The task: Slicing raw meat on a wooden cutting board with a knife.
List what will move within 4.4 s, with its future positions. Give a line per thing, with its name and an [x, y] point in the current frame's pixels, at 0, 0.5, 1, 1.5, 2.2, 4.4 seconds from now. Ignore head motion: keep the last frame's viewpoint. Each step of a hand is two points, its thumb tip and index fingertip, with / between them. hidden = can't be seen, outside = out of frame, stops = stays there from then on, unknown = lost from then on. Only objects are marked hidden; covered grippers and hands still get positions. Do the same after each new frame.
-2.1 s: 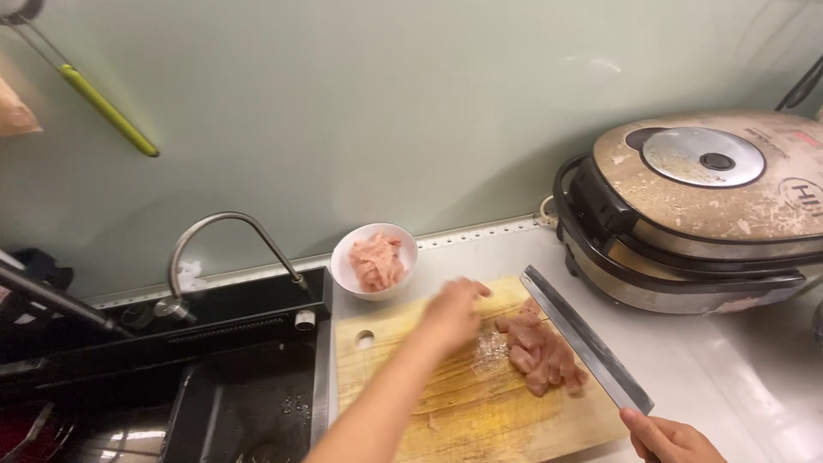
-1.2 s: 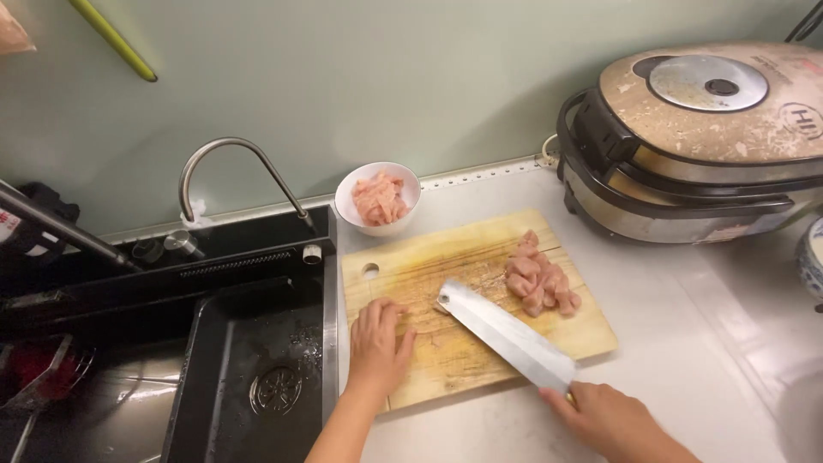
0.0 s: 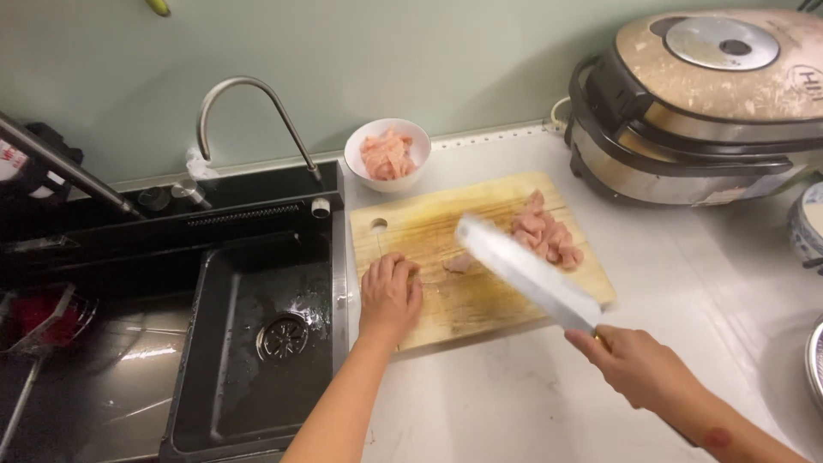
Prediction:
steel cleaver knife: [536, 279] [540, 315] [547, 285] [547, 319] [557, 326] [561, 251]
left hand: [416, 285]/[413, 272] [415, 284]/[413, 271] [414, 284]/[411, 270] [415, 284]/[412, 270] [413, 285]/[410, 271] [450, 240]/[462, 233]
right hand: [569, 346]/[606, 384] [569, 359]/[609, 395] [582, 350]/[610, 382] [577, 361]/[610, 392] [591, 371]/[618, 395] [591, 298]/[602, 321]

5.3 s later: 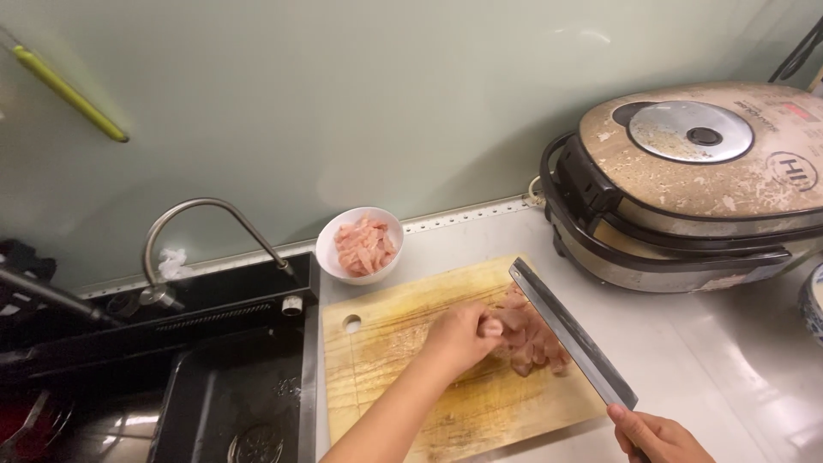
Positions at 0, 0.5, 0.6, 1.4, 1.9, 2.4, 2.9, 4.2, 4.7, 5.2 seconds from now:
steel cleaver knife: [580, 341] [580, 338] [581, 339] [578, 335] [561, 340] [523, 345] [511, 378] [529, 372] [529, 368] [510, 402]
small piece of raw meat: [492, 327] [504, 314] [503, 312] [466, 322] [450, 328] [434, 350] [434, 350] [434, 350] [435, 365] [429, 393]
left hand: [499, 335]/[486, 325] [511, 324]/[506, 315] [510, 315]/[504, 313] [472, 320]/[479, 313] [444, 327]/[441, 312] [408, 383]/[394, 361] [394, 396]/[389, 383] [395, 386]/[393, 366] [427, 378]/[444, 349] [392, 387]/[390, 362]
right hand: [615, 403]/[629, 447] [616, 403]/[631, 451] [616, 404]/[630, 451] [614, 403]/[629, 436] [596, 404]/[614, 444] [558, 435]/[580, 454] [547, 458]/outside [561, 454]/outside [560, 443]/outside outside

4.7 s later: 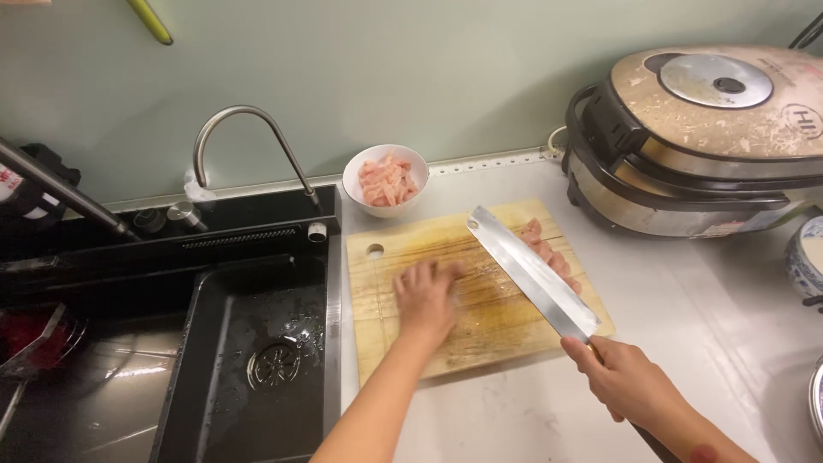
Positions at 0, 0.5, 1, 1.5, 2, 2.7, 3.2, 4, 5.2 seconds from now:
steel cleaver knife: [540, 280] [517, 316] [533, 298] [530, 299] [541, 307] [567, 258] [589, 263] [596, 260] [533, 280]
small piece of raw meat: [455, 270] [464, 266] [464, 266] [464, 266] [464, 266] [485, 250] [407, 145] hidden hidden
small piece of raw meat: hidden hidden hidden hidden hidden hidden hidden [528, 246] [453, 282]
left hand: [440, 294]/[458, 269] [408, 297]/[407, 276] [411, 302]/[408, 283] [413, 302]/[411, 283] [414, 303]/[410, 284] [470, 270]/[480, 248] [424, 186]/[424, 172] [522, 251]/[525, 245] [414, 305]/[415, 296]
right hand: [565, 341]/[588, 377] [544, 367]/[576, 400] [564, 356]/[591, 394] [558, 358]/[588, 382] [567, 356]/[595, 393] [590, 314]/[609, 355] [609, 317]/[629, 354] [619, 311]/[636, 351] [559, 355]/[587, 387]

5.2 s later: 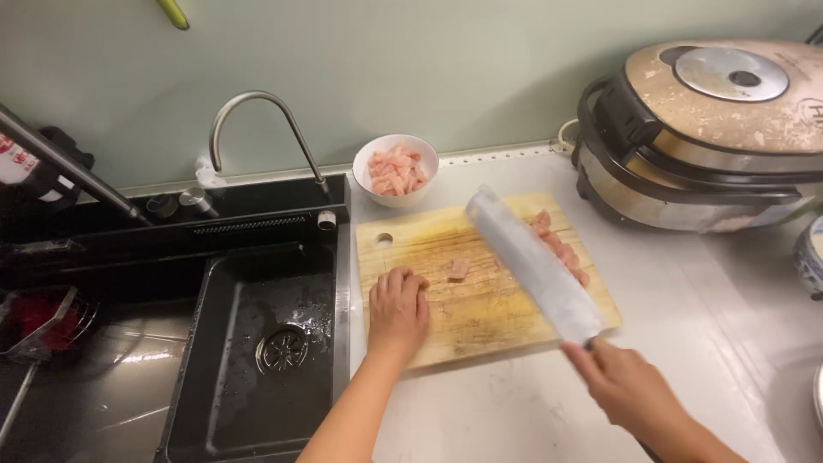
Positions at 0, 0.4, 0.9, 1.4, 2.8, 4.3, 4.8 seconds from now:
steel cleaver knife: [540, 273] [525, 312] [526, 318] [544, 296] [545, 297] [600, 284] [539, 293]
small piece of raw meat: hidden hidden hidden hidden hidden [532, 216] [494, 269]
left hand: [421, 294]/[422, 286] [421, 294]/[422, 285] [421, 295]/[422, 287] [420, 294]/[421, 286] [424, 297]/[425, 287] [517, 252]/[522, 241] [437, 294]/[438, 267]
right hand: [566, 347]/[592, 380] [552, 364]/[588, 399] [561, 366]/[589, 399] [572, 361]/[596, 393] [576, 361]/[604, 402] [629, 337]/[645, 377] [574, 352]/[594, 384]

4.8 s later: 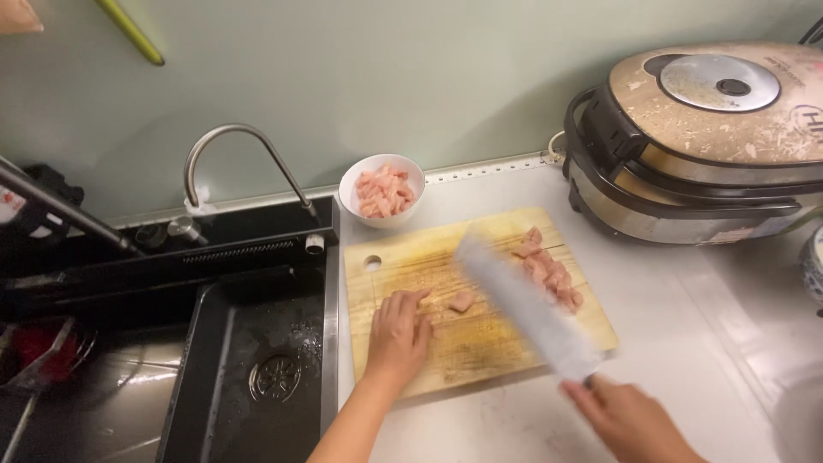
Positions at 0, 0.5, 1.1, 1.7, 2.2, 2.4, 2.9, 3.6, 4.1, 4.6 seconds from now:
steel cleaver knife: [536, 315] [531, 356] [558, 312] [561, 324] [544, 333] [549, 320] [565, 359] [550, 355] [561, 345] [573, 358]
left hand: [429, 321]/[429, 294] [428, 331]/[426, 318] stops
right hand: [572, 378]/[595, 412] [566, 413]/[604, 454] [583, 378]/[608, 416] [591, 397]/[620, 438] [575, 383]/[595, 418] [581, 394]/[606, 435] [594, 406]/[623, 453] [581, 401]/[612, 444] [589, 403]/[622, 451] [604, 428]/outside

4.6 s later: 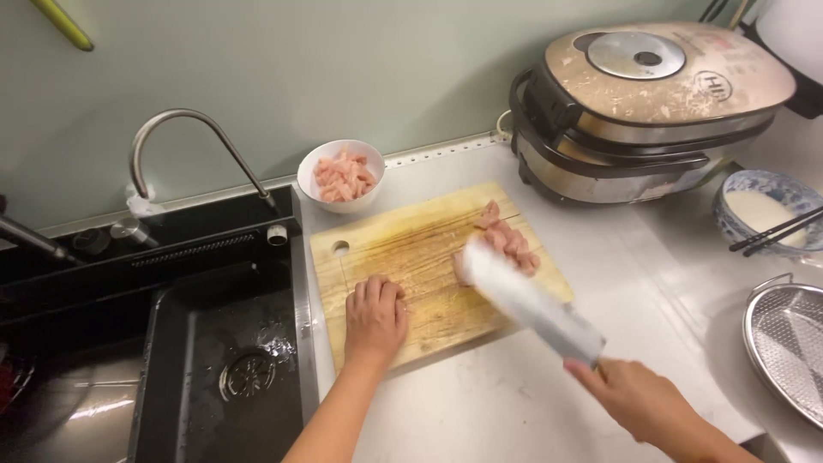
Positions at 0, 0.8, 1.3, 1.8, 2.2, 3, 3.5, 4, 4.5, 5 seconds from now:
steel cleaver knife: [538, 306] [548, 258] [539, 253] [534, 251] [556, 252] [517, 272] [499, 274] [492, 304] [500, 271] [488, 307]
small piece of raw meat: [460, 269] [460, 269] [483, 239] hidden hidden hidden hidden hidden hidden hidden
left hand: [396, 302]/[398, 293] [437, 282]/[431, 278] [489, 298]/[489, 277] [437, 263]/[452, 256] [447, 205]/[459, 197] [419, 280]/[420, 257] [404, 296]/[401, 288] stops
right hand: [570, 361]/[602, 396] [580, 305]/[609, 351] unknown

